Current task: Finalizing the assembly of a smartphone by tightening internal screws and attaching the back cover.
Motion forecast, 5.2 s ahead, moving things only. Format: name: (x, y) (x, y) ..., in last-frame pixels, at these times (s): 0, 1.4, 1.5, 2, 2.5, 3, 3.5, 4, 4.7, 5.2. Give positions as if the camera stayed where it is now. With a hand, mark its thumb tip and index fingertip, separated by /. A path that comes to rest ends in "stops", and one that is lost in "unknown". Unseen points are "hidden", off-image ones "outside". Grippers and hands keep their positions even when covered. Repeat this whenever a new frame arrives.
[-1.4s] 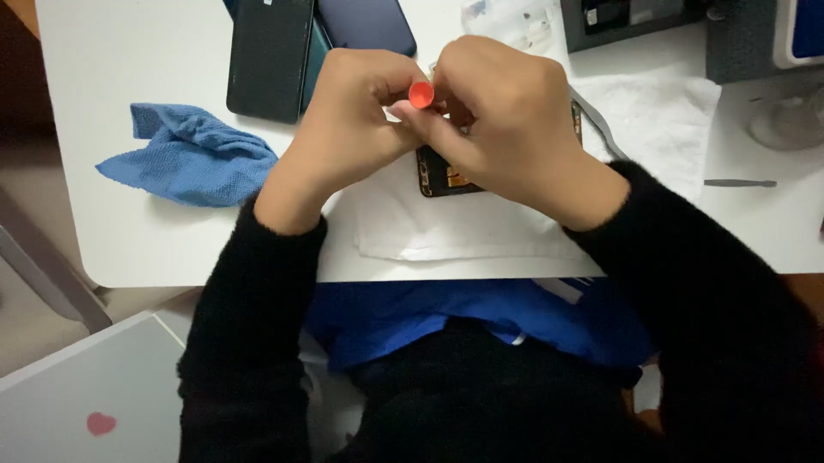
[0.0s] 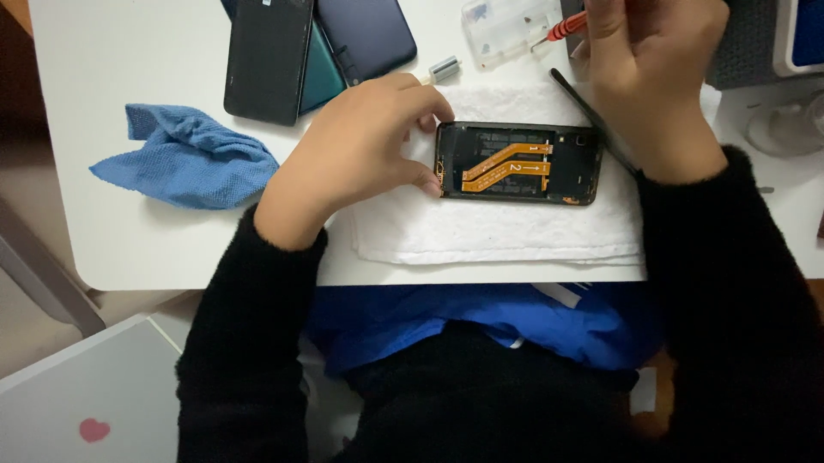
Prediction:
red precision screwdriver: (575, 23) (511, 81) (510, 83) (510, 85) (510, 87) (511, 90) (520, 86) (522, 84) (602, 80) (601, 81)
left hand: (432, 197)/(440, 129) (437, 191)/(424, 131) (437, 192)/(423, 131) (439, 190)/(421, 133) (432, 134)/(426, 137) (439, 138)/(438, 140) (437, 134)/(426, 141) (457, 127)/(442, 129) (462, 96)/(481, 96) (461, 96)/(482, 94)
right hand: outside/(595, 38) (520, 59)/(528, 62) (521, 65)/(529, 61) (518, 68)/(525, 70) (518, 71)/(520, 75) (519, 78)/(517, 81) (531, 61)/(522, 80) (547, 58)/(519, 78) (641, 76)/(606, 71) (643, 79)/(610, 74)

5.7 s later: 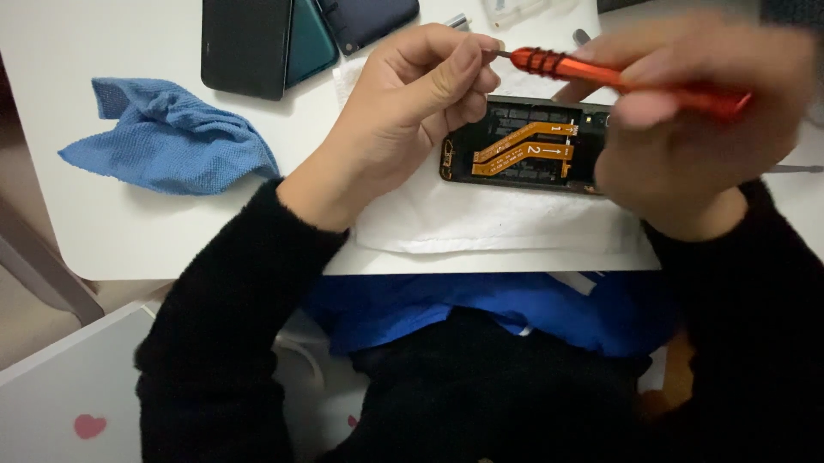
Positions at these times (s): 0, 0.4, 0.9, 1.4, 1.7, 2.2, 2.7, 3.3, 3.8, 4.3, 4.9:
red precision screwdriver: (612, 78) (563, 113) (649, 56) (529, 88) (520, 90) (516, 92) (513, 92) (497, 65) (477, 49) (450, 67) (447, 59)
open smartphone with orange flex cables: (533, 145) (533, 145) (533, 145) (533, 145) (533, 145) (533, 145) (533, 145) (533, 145) (502, 167) (489, 164) (497, 171)
left hand: (471, 56)/(492, 55) (457, 53)/(482, 48) (458, 45)/(455, 48) (445, 82)/(434, 116) (441, 78)/(427, 121) (442, 82)/(427, 121) (443, 82)/(429, 121) (446, 85)/(427, 121) (444, 108)/(450, 92) (449, 104)/(455, 106) (460, 71)/(435, 95)
right hand: (623, 115)/(658, 66) (568, 166)/(582, 118) (722, 32)/(694, 20) (525, 90)/(534, 71) (519, 95)/(526, 72) (511, 99)/(519, 81) (507, 95)/(514, 80) (469, 73)/(490, 63) (440, 68)/(477, 58) (506, 51)/(489, 66) (469, 49)/(495, 49)

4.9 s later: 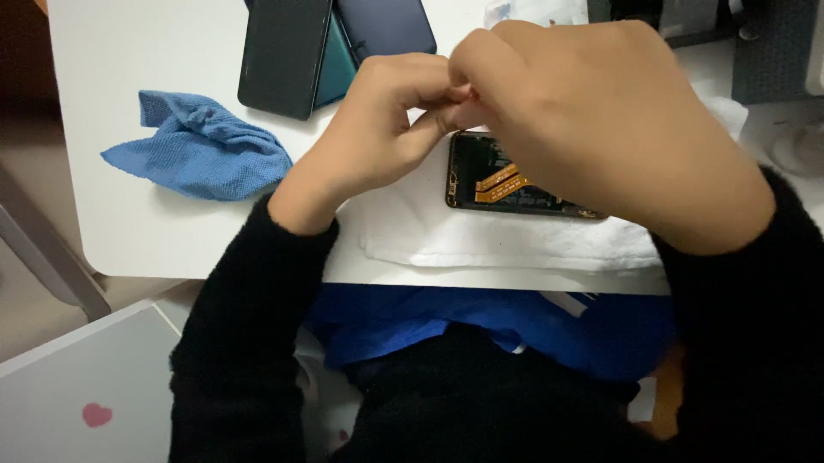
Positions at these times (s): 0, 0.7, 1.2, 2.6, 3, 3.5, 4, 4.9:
red precision screwdriver: (469, 93) (467, 127) hidden (488, 72) (751, 2) (644, 16) (631, 18) (614, 70)
open smartphone with orange flex cables: (511, 188) (491, 194) (500, 192) (524, 185) (550, 169) (565, 183) (566, 180) (566, 169)
left hand: (480, 104)/(457, 122) (488, 141)/(452, 125) (473, 132)/(452, 125) (485, 159)/(490, 119) (469, 204)/(506, 106) (483, 189)/(531, 104) (481, 188)/(526, 98) (487, 174)/(503, 116)
right hand: (488, 86)/(511, 87) (442, 106)/(513, 116) (434, 82)/(523, 121) (470, 85)/(499, 76) outside (658, 10)/(661, 4) (646, 17)/(639, 16) (649, 49)/(638, 46)

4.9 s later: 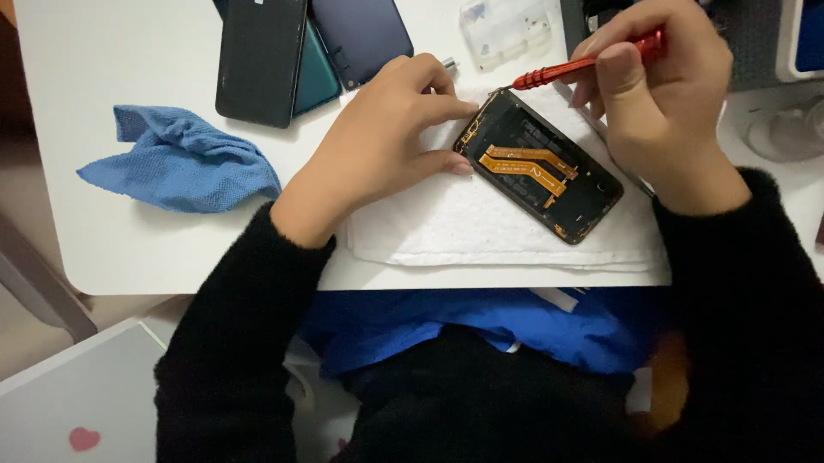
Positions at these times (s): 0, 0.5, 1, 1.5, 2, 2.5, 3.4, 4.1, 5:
red precision screwdriver: (579, 67) (568, 81) (567, 81) (565, 83) (564, 85) (562, 88) (511, 65) hidden (506, 98)
open smartphone with orange flex cables: (538, 166) (538, 165) (538, 165) (537, 165) (537, 163) (535, 163) (538, 181) (540, 186) (534, 190)
left hand: (466, 175)/(477, 117) (465, 172)/(477, 121) (465, 170)/(476, 121) (465, 171)/(473, 120) (468, 171)/(477, 119) (466, 173)/(473, 121) (489, 101)/(517, 104) (516, 109)/(518, 85) (490, 110)/(476, 112)
right hand: (609, 45)/(601, 43) (588, 60)/(579, 61) (584, 61)/(575, 67) (584, 64)/(574, 74) (584, 68)/(570, 81) (579, 72)/(568, 85) (511, 67)/(501, 41) (474, 83)/(564, 83) (471, 80)/(553, 104)

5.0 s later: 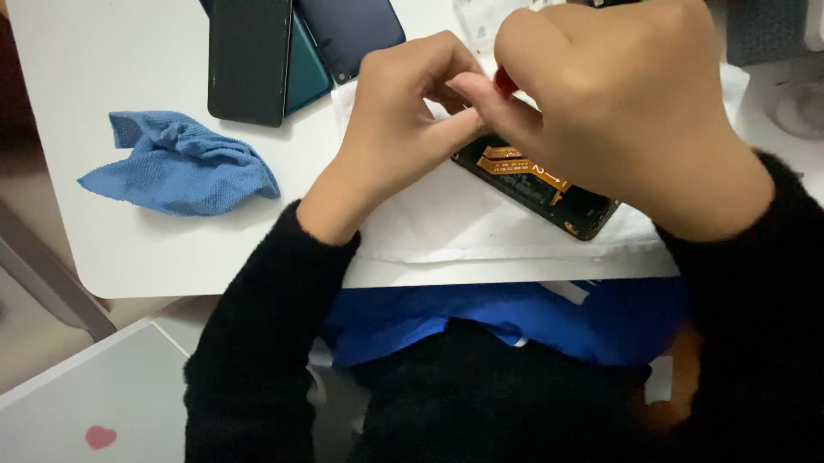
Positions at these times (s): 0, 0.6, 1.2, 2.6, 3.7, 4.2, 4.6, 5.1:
red precision screwdriver: (503, 82) (465, 70) (512, 78) outside (611, 40) (537, 92) (551, 73) (549, 76)
open smartphone with orange flex cables: (536, 180) (537, 185) (544, 181) (549, 166) (552, 166) (544, 167) stops
left hand: (486, 97)/(471, 100) (462, 95)/(486, 101) (475, 96)/(504, 93) (477, 190)/(481, 117) (507, 125)/(497, 87) (442, 124)/(445, 130) stops
right hand: (466, 65)/(554, 86) (451, 91)/(504, 87) (453, 106)/(479, 71) outside/(622, 14) (675, 5)/(612, 38) (560, 57)/(548, 77) (582, 32)/(564, 60) (577, 37)/(562, 64)

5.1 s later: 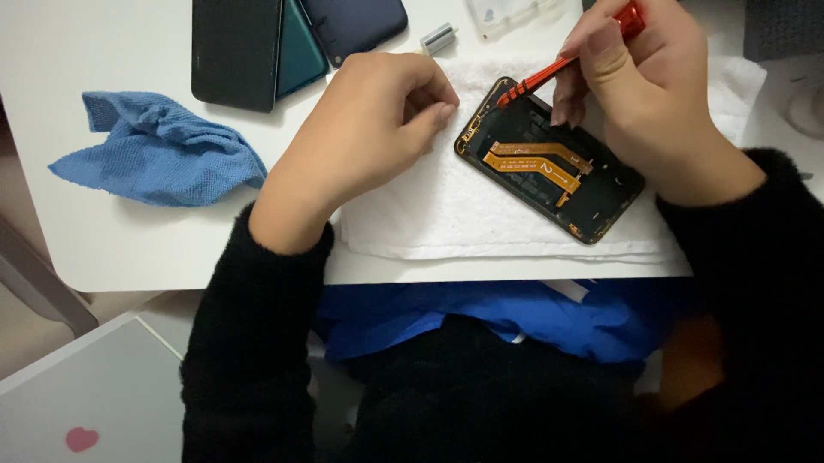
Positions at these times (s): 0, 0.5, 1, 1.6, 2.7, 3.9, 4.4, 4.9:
red precision screwdriver: (560, 64) (567, 63) (568, 63) (567, 64) (564, 67) (563, 81) (559, 83) (558, 85)
left hand: (443, 108)/(448, 115) (466, 141)/(466, 108) (479, 134)/(466, 131) (478, 129)/(465, 130) (475, 131)/(460, 132) (473, 172)/(478, 108) (471, 167)/(479, 108) (468, 167)/(477, 110)
right hand: (594, 22)/(573, 51) (604, 25)/(572, 57) (610, 26)/(567, 61) (613, 25)/(566, 59) (608, 31)/(573, 54) (596, 55)/(569, 72) (587, 63)/(569, 82) (586, 61)/(571, 83)

